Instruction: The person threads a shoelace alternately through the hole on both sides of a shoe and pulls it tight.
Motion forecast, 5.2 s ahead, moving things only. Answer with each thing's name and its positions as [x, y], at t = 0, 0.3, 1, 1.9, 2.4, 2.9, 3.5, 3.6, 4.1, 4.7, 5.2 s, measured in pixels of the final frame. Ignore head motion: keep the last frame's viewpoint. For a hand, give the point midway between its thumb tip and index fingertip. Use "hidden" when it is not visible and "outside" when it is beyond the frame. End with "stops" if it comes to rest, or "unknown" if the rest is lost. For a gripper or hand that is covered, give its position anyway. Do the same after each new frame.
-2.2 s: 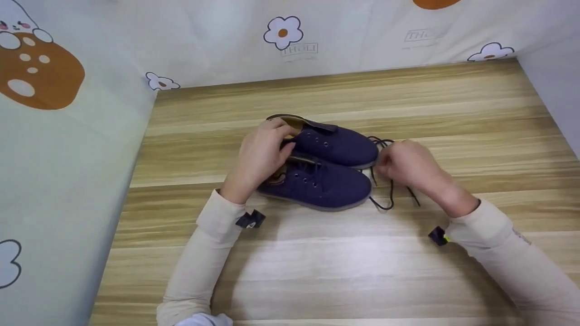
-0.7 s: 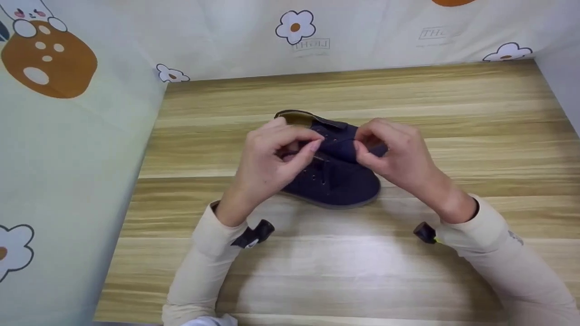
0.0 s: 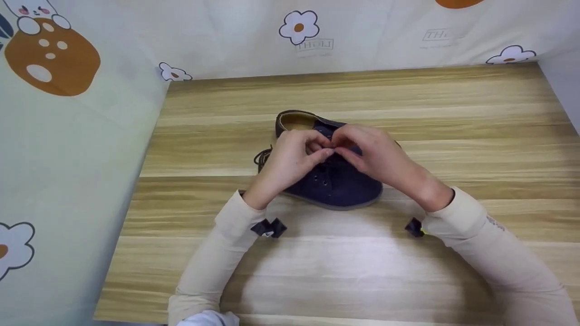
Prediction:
dark shoelace: [332, 147] [333, 144] [337, 141] [338, 139] [343, 132] [342, 121] [340, 111] [339, 112] [341, 123] stops
navy blue shoe: [330, 136] [332, 136] [338, 141] [339, 141] [340, 142] [341, 142] [341, 141] [341, 141] [341, 141] [345, 142] [346, 142]
left hand: [329, 152] [324, 147] [327, 147] [331, 146] [333, 136] [336, 124] [337, 108] [335, 106] [334, 130] stops
right hand: [331, 149] [332, 145] [342, 138] [336, 143] [343, 134] [340, 120] [344, 116] [344, 122] stops

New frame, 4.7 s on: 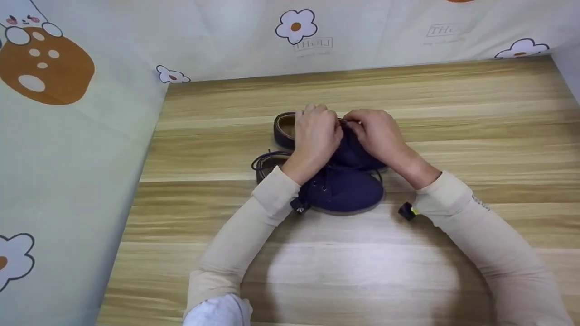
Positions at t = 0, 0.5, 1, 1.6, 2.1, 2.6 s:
dark shoelace: [343, 123] [344, 122] [345, 123] [346, 110] [343, 108] [338, 100]
left hand: [333, 131] [335, 130] [335, 130] [337, 123] [339, 95] [322, 64]
right hand: [342, 125] [342, 123] [344, 123] [347, 109] [345, 136] [345, 136]

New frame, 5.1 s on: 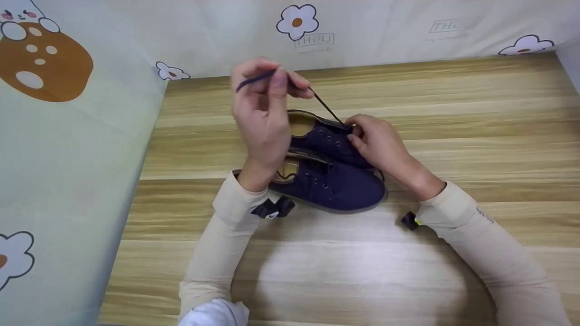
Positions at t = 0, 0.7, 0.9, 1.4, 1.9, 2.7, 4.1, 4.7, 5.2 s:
dark shoelace: [322, 102] [327, 111] [334, 112] [342, 117] [347, 122] [332, 125] [335, 125] [331, 132] [336, 124]
left hand: [278, 71] [319, 89] [329, 101] [334, 112] [316, 130] [319, 135] [319, 138] stops
right hand: [345, 132] [345, 111] [344, 101] [339, 106] [350, 96] [327, 140] [336, 126] [328, 144] [339, 122]

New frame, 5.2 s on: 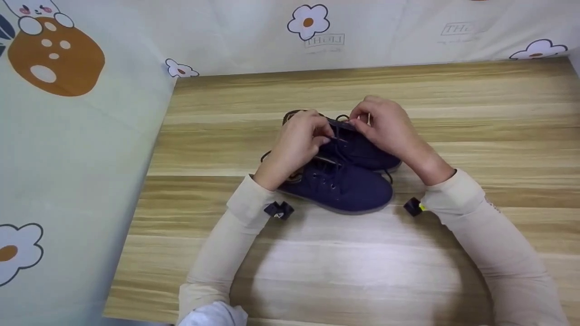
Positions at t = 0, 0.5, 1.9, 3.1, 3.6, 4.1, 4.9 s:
left hand: [326, 141] [326, 141] [326, 142] [326, 143] [326, 143] [326, 142] [334, 129]
right hand: [348, 123] [366, 108] [366, 118] [338, 142] [353, 128] [355, 134] [347, 136]

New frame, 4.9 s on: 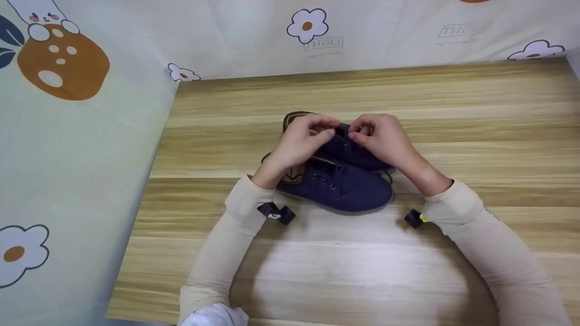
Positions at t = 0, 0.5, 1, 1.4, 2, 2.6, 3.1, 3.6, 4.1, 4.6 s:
dark shoelace: [344, 131] [340, 129] [336, 115] [334, 128] [350, 132] [350, 135] [373, 113] [364, 112] [361, 121] [354, 100]
left hand: [333, 130] [323, 124] [321, 107] [301, 113] [313, 121] [347, 146] [318, 134] [330, 127] [341, 129] [334, 115]
right hand: [347, 137] [350, 141] [356, 144] [360, 152] [360, 142] [349, 136] [388, 111] [371, 102] [372, 121] [365, 106]

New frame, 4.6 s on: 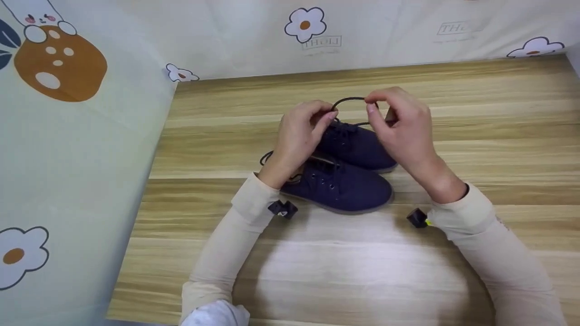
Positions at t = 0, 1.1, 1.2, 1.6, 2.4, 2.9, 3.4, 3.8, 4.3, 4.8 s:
dark shoelace: [353, 100] [342, 99] [339, 99] [341, 101] [343, 122] [343, 124] [341, 126] [342, 125] [342, 127] [330, 117]
left hand: [333, 115] [336, 110] [335, 109] [337, 108] [324, 124] [324, 124] [325, 121] [331, 121] [328, 121] [302, 105]
right hand: [364, 105] [340, 120] [338, 125] [335, 120] [346, 115] [344, 117] [335, 120] [336, 119] [337, 120] [346, 113]

